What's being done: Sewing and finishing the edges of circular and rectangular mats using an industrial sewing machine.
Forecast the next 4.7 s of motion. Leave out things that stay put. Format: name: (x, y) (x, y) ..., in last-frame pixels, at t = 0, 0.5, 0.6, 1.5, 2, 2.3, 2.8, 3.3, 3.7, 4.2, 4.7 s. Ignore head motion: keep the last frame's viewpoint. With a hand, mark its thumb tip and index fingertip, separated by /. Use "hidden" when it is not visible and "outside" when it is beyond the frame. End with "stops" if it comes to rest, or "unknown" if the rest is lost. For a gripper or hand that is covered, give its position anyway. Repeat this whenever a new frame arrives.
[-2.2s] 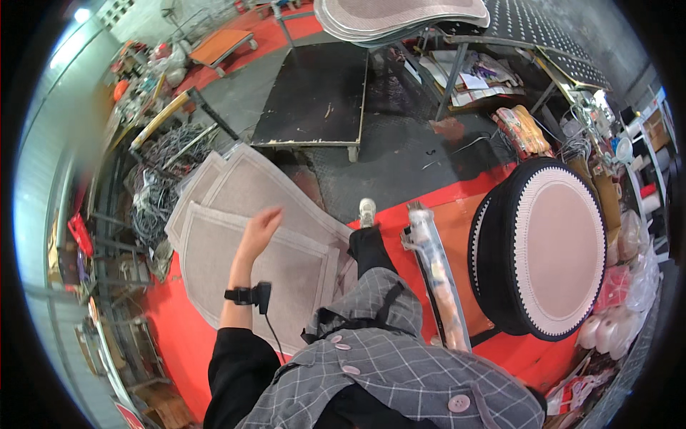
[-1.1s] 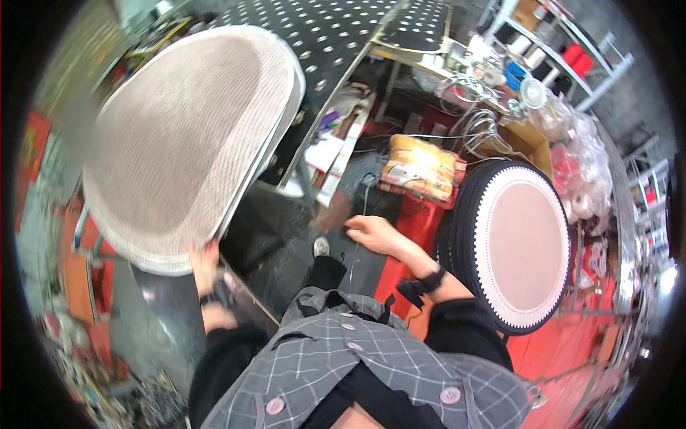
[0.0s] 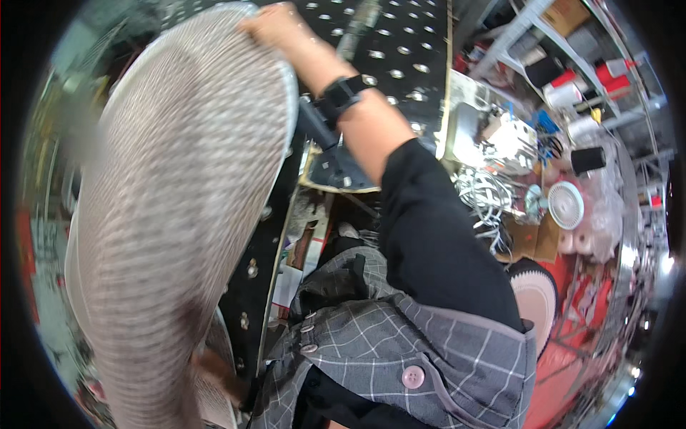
round woven beige mat: (177, 182) (308, 123) (323, 121) (414, 150) stops
bundle of white trim strips: (482, 204) (480, 215) (475, 212) (504, 247) stops
black thread snips: hidden hidden hidden hidden hidden hidden hidden (450, 210) (455, 180) (449, 119) (452, 99)
black thread chain: hidden hidden hidden hidden hidden hidden hidden hidden (436, 93) (417, 85) (465, 118)
left hand: (153, 361)/(146, 358) (252, 235)/(257, 233) (263, 240)/(255, 234) (422, 240)/(422, 231) (459, 199)/(458, 194) (465, 144)/(460, 137) (467, 136)/(464, 138) (467, 123)/(463, 124) (419, 78)/(413, 73) (365, 54)/(352, 52) (452, 112)/(453, 113)
right hand: (247, 28)/(258, 33) (454, 181)/(486, 178) (470, 190)/(505, 190) (451, 285)/(449, 284) (422, 278)/(420, 275) (397, 275)/(398, 273) (408, 278)/(406, 274) (443, 211)/(440, 207) (448, 177)/(446, 172) (454, 124)/(460, 115) (449, 103)/(453, 102)

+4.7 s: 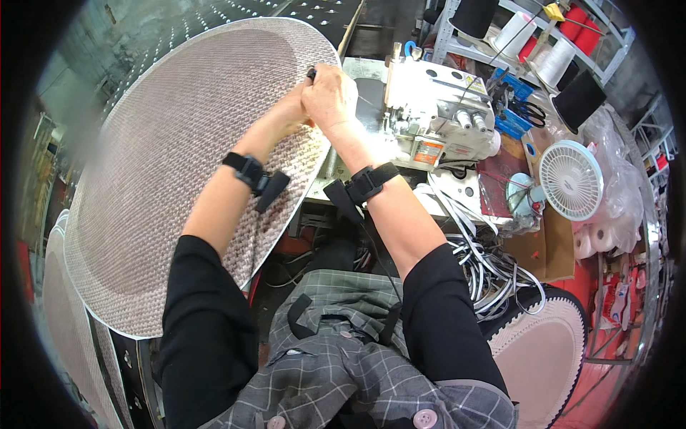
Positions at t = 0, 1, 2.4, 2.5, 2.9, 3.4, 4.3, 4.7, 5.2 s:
round woven beige mat: (193, 156) (193, 156) (193, 156) (193, 156) (193, 156) (193, 156) (193, 156) (187, 196) (203, 195)
black thread snips: (312, 74) (311, 124) (333, 109) (332, 109) (325, 104) (331, 106) (307, 185) (296, 226) (366, 189)
black thread chain: (348, 94) (302, 77) (200, 82) (197, 83) (180, 87) (153, 99) hidden hidden hidden
left hand: (329, 94)/(332, 96) (321, 74)/(328, 78) (188, 74)/(201, 74) (185, 75)/(198, 75) (169, 79)/(180, 79) (137, 95)/(152, 89) (224, 320)/(227, 304) (120, 316)/(122, 309) (145, 326)/(153, 308)
right hand: (309, 79)/(317, 78) (312, 130)/(321, 93) (343, 115)/(348, 99) (342, 115)/(346, 98) (335, 105)/(338, 92) (338, 105)/(339, 103) (511, 209)/(518, 210) (274, 227)/(273, 235) (351, 175)/(354, 166)

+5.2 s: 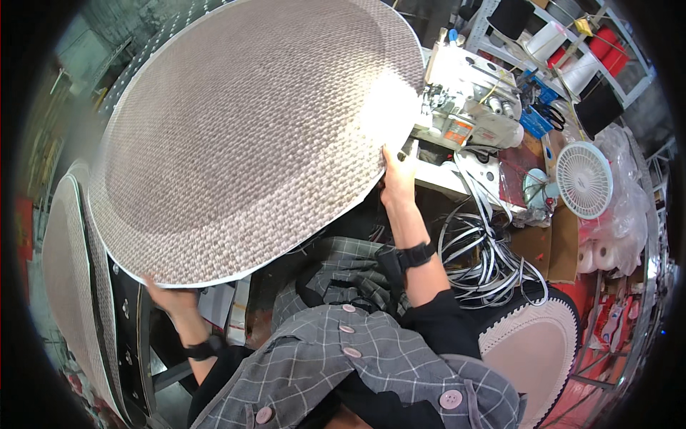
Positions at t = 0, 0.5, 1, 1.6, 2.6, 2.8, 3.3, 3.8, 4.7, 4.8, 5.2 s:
round woven beige mat: (252, 129) (266, 132) (247, 147) (218, 182) (191, 219) (186, 232) (176, 248) (163, 256) (149, 283) (148, 287) (144, 294)
black thread snips: (402, 156) (424, 148) (423, 147) (371, 192) (288, 293) (292, 289) (302, 266) (289, 266) (230, 340) (231, 339) (234, 328)
left hand: (153, 268)/(163, 252) (154, 276)/(156, 263) (162, 285)/(163, 274) (202, 310)/(207, 303) (196, 316)/(211, 297) (151, 328)/(155, 314) (173, 334)/(177, 328) (193, 337)/(204, 349) (151, 347)/(154, 330) (141, 349)/(143, 334) (155, 353)/(157, 344)
right hand: (390, 140)/(393, 134) (410, 138)/(406, 140) (406, 137)/(405, 141) (347, 186)/(351, 178) (268, 287)/(273, 296) (272, 282)/(272, 287) (283, 257)/(283, 255) (267, 257)/(269, 254) (214, 333)/(218, 336) (216, 332)/(219, 336) (221, 319)/(221, 320)

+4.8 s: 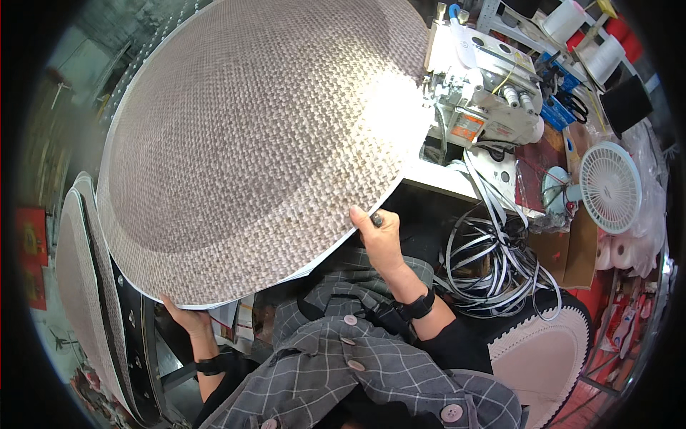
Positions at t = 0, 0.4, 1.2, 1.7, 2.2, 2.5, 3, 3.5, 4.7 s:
round woven beige mat: (257, 134) (237, 155) (205, 197) (189, 210) (175, 226) (165, 232) (153, 247) (144, 261) (126, 280)
black thread snips: (377, 220) (387, 197) (300, 286) (280, 295) (303, 255) (305, 234) (245, 309) (216, 332) (181, 352)
left hand: (168, 293)/(176, 274) (191, 304)/(195, 293) (235, 303)/(252, 319) (238, 308)/(256, 309) (159, 331)/(163, 323) (168, 337)/(174, 332) (193, 335)/(206, 347) (206, 326)/(222, 337) (165, 348)/(174, 355)
right hand: (354, 211)/(350, 225) (367, 189)/(364, 192) (277, 283)/(282, 282) (261, 287)/(263, 296) (281, 250)/(281, 247) (285, 224)/(283, 223) (220, 300)/(223, 295) (199, 321)/(204, 332) (167, 345)/(172, 343)

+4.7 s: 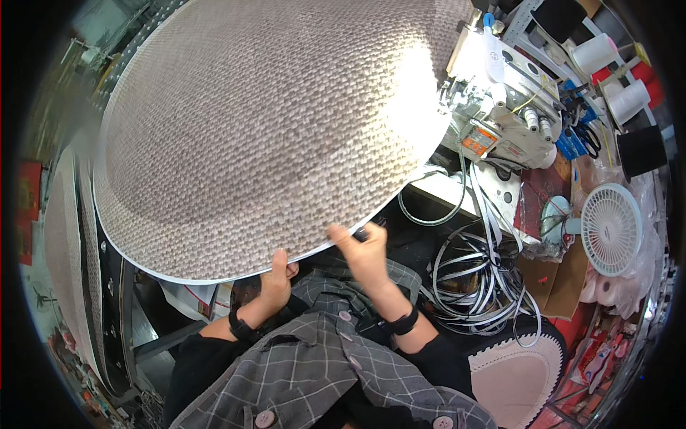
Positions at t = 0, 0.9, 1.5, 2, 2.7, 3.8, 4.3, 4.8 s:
round woven beige mat: (268, 123) (217, 146) (184, 156) (169, 166) (147, 178) (117, 181) (107, 183) (95, 187)
black thread snips: (361, 235) (373, 198) (292, 267) (262, 271) (310, 223) (248, 251) (229, 265) (161, 314)
left hand: (280, 252)/(289, 264) (166, 275)/(176, 268) (213, 281)/(226, 295) (154, 280)/(171, 261) (163, 293)/(178, 307) (118, 295)/(126, 295) (142, 304)/(151, 314) (136, 297)/(154, 294)
right hand: (334, 226)/(335, 226) (346, 186)/(344, 182) (266, 250)/(270, 251) (239, 255)/(239, 262) (282, 204)/(281, 210) (222, 233)/(225, 225) (202, 243)/(208, 241) (144, 295)/(149, 309)

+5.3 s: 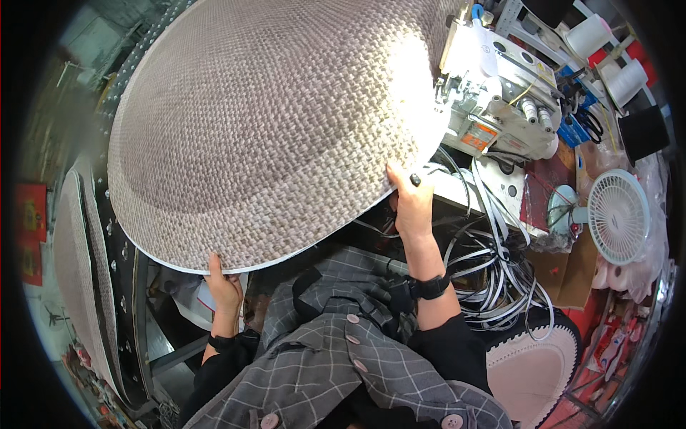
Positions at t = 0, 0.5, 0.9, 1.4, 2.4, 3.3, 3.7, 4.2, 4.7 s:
round woven beige mat: (277, 118) (266, 121) (261, 126) (258, 118) (241, 125) (234, 123) (228, 127) (213, 130) (210, 129)
black thread snips: (415, 179) (450, 141) (359, 241) (384, 210) (359, 238) (409, 167) (430, 159) (346, 242) (382, 185)
left hand: (208, 253)/(213, 244) (265, 263)/(280, 277) (301, 250)/(317, 269) (211, 258)/(228, 236) (279, 259)/(294, 278) (187, 273)/(196, 272) (231, 279)/(245, 303) (267, 264)/(283, 287) (299, 227)/(317, 254)
right hand: (393, 168)/(387, 171) (427, 131)/(426, 129) (333, 231)/(334, 233) (358, 197)/(354, 207) (334, 222)/(332, 227) (381, 156)/(378, 154) (407, 140)/(403, 151) (321, 223)/(315, 231) (360, 167)/(352, 183)

